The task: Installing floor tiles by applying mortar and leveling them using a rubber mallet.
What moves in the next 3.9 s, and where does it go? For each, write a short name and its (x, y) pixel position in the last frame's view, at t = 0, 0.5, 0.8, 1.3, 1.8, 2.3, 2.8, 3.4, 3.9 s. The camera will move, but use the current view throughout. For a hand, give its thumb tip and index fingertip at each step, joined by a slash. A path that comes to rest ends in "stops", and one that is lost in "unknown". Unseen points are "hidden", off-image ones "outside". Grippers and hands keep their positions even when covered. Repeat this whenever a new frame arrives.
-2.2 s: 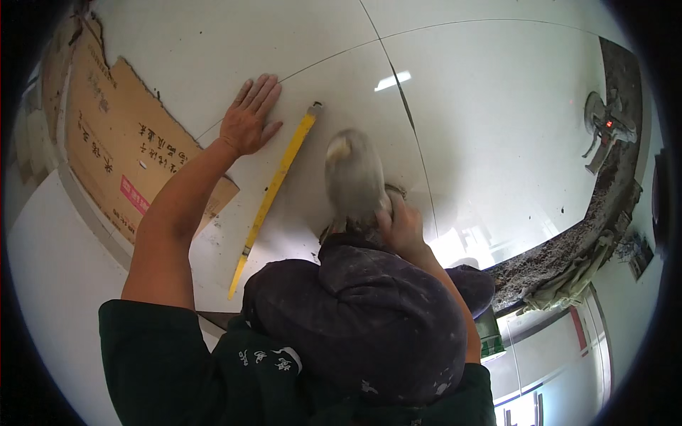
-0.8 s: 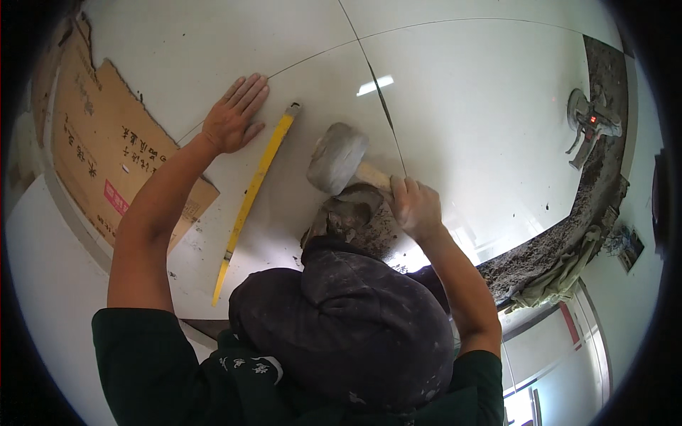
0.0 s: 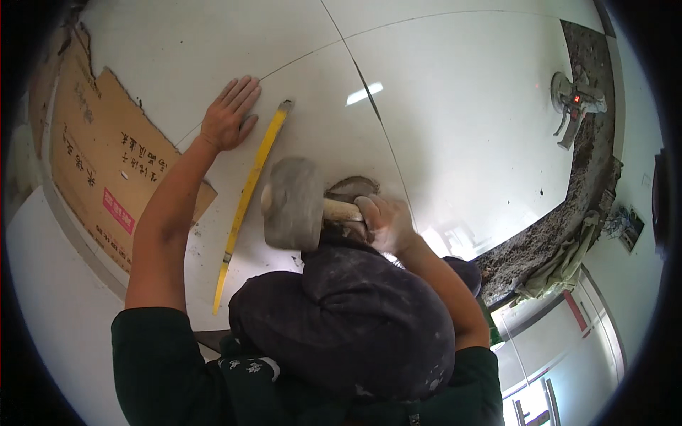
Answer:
rubber mallet with wooden handle: (298, 204) (385, 166) (423, 154) (457, 119) (447, 119) (450, 115) (456, 112) (487, 63) (488, 76)
left hand: (252, 113)/(260, 84) (298, 39)/(290, 6) (331, 25)/outside (414, 33)/outside (392, 41)/(410, 9) (335, 35)/outside (362, 37)/outside (420, 66)/(412, 25) (425, 73)/(416, 29)
right hand: (351, 210)/(367, 202) (399, 207)/(407, 210) (421, 196)/(419, 202) (433, 154)/(420, 169) (427, 153)/(413, 168) (430, 149)/(414, 166) (434, 150)/(421, 155) (467, 107)/(454, 111) (466, 110)/(451, 116)

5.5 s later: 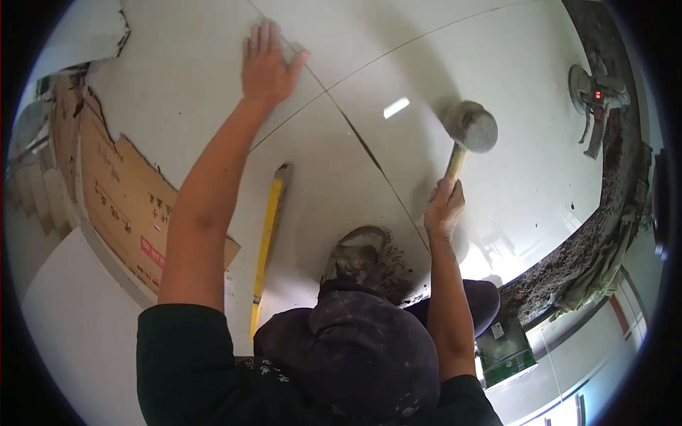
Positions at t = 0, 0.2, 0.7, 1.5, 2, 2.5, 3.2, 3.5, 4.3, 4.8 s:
rubber mallet with wooden handle: (470, 130) (277, 41) (156, 68) (321, 212) (317, 217) (342, 202) (463, 191) (465, 222) (371, 304) (382, 302)
left hand: (302, 53)/(270, 23) (317, 76)/(284, 43) (314, 80)/(284, 44) (315, 139)/(314, 100) (338, 101)/(331, 58) (400, 52)/(402, 14) unknown
right hand: (445, 172)/(432, 183) (310, 128)/(319, 121) (203, 95)/(224, 96) (354, 245)/(371, 236) (354, 246)/(373, 241) (364, 239)/(376, 238) (446, 234)/(437, 244) (458, 264)/(455, 269) (381, 326)/(386, 318) (408, 305)/(431, 291)

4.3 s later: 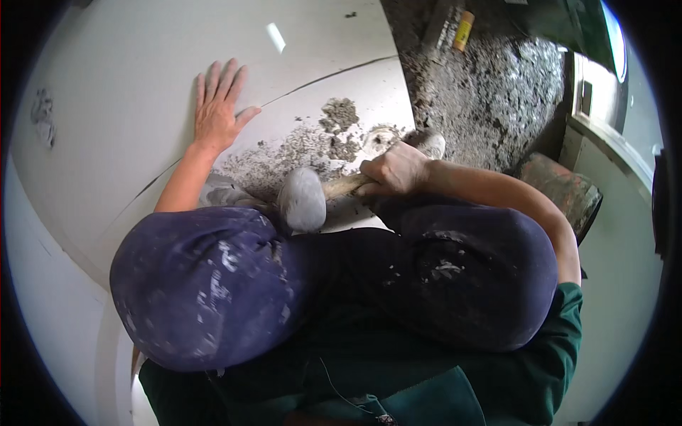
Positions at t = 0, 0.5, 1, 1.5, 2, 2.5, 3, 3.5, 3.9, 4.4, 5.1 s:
rubber mallet with wooden handle: (306, 198) (317, 179) (317, 180) (299, 182) (287, 198) (316, 150) outside outside (439, 2) (417, 5) (289, 174)
left hand: (255, 107)/(243, 67) (272, 143)/(259, 103) (275, 161)/(253, 120) (263, 169)/(236, 127) (261, 165)/(236, 128) (274, 169)/(244, 121) unknown
right hand: (361, 191)/(372, 171) (360, 136)/(359, 91) (362, 191)/(361, 171) (338, 169)/(351, 152) (333, 181)/(343, 163) (348, 152)/(356, 135) outside outside outside/(412, 3) outside (350, 162)/(354, 144)

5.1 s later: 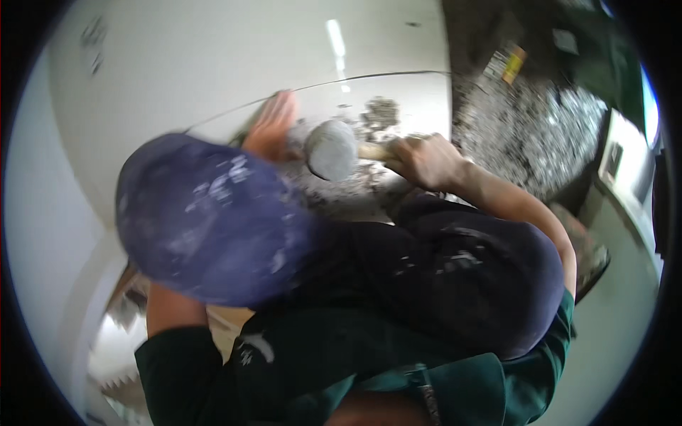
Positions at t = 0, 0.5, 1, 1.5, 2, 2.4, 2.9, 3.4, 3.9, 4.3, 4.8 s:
rubber mallet with wooden handle: (336, 150) (337, 150) (338, 149) (339, 149) (351, 137) (357, 163) (357, 163) (320, 164) (296, 122) (292, 112) (264, 131)
left hand: (305, 140)/(298, 93) (233, 158)/(227, 122) (244, 151)/(234, 118) (304, 121)/(321, 93) (313, 151)/(309, 93) (300, 141)/(305, 94) (304, 148)/(302, 94) (279, 123)/(241, 102) (268, 121)/(243, 103) (187, 132)/(168, 137) (188, 127)/(168, 128)
right hand: (391, 163)/(400, 149) (415, 152)/(421, 142) (410, 161)/(415, 150) (390, 160)/(407, 150) (392, 158)/(406, 146) (413, 132)/(433, 92) (420, 136)/(435, 100) (392, 180)/(396, 162) (372, 137)/(387, 130) (377, 119)/(385, 115) (341, 113)/(358, 100)

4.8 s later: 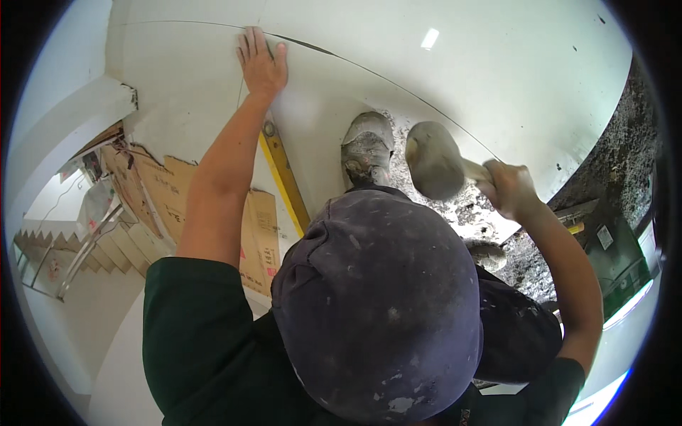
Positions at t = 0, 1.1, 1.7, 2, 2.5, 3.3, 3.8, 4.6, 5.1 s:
rubber mallet with wooden handle: (438, 162) (441, 142) (304, 100) (297, 113) (282, 107) (292, 119) (274, 121) (300, 100) (294, 126)
left hand: (282, 45)/(255, 28) (282, 40)/(249, 36) (280, 49)/(261, 40) (284, 49)/(267, 35) (286, 48)/(273, 32) stops
right hand: (474, 176)/(487, 173) (487, 168)/(501, 169) (380, 120)/(396, 112) (372, 121)/(395, 115) (366, 129)/(387, 118) (362, 128)/(384, 118) (356, 138)/(379, 128) (372, 132)/(396, 125) (360, 143)/(384, 132)

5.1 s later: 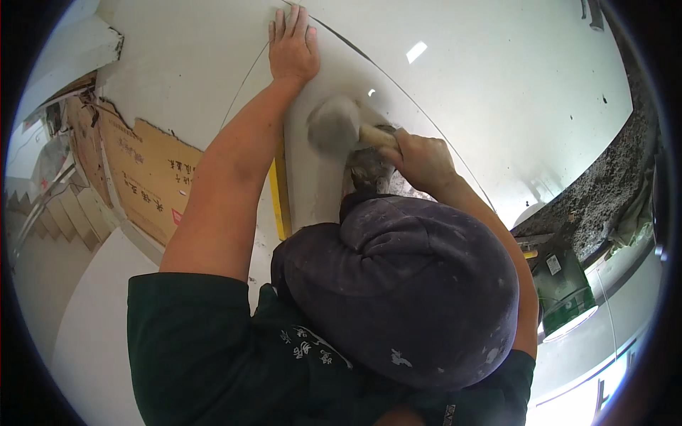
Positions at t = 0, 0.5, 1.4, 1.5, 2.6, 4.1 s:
rubber mallet with wooden handle: (338, 128) (328, 138) (335, 138) (338, 124) (364, 95) (433, 192)
right hand: (375, 153)/(396, 146) (378, 155)/(397, 146) (378, 150)/(397, 148) (379, 148)/(398, 147) (400, 136)/(418, 147) (444, 227)/(453, 221)

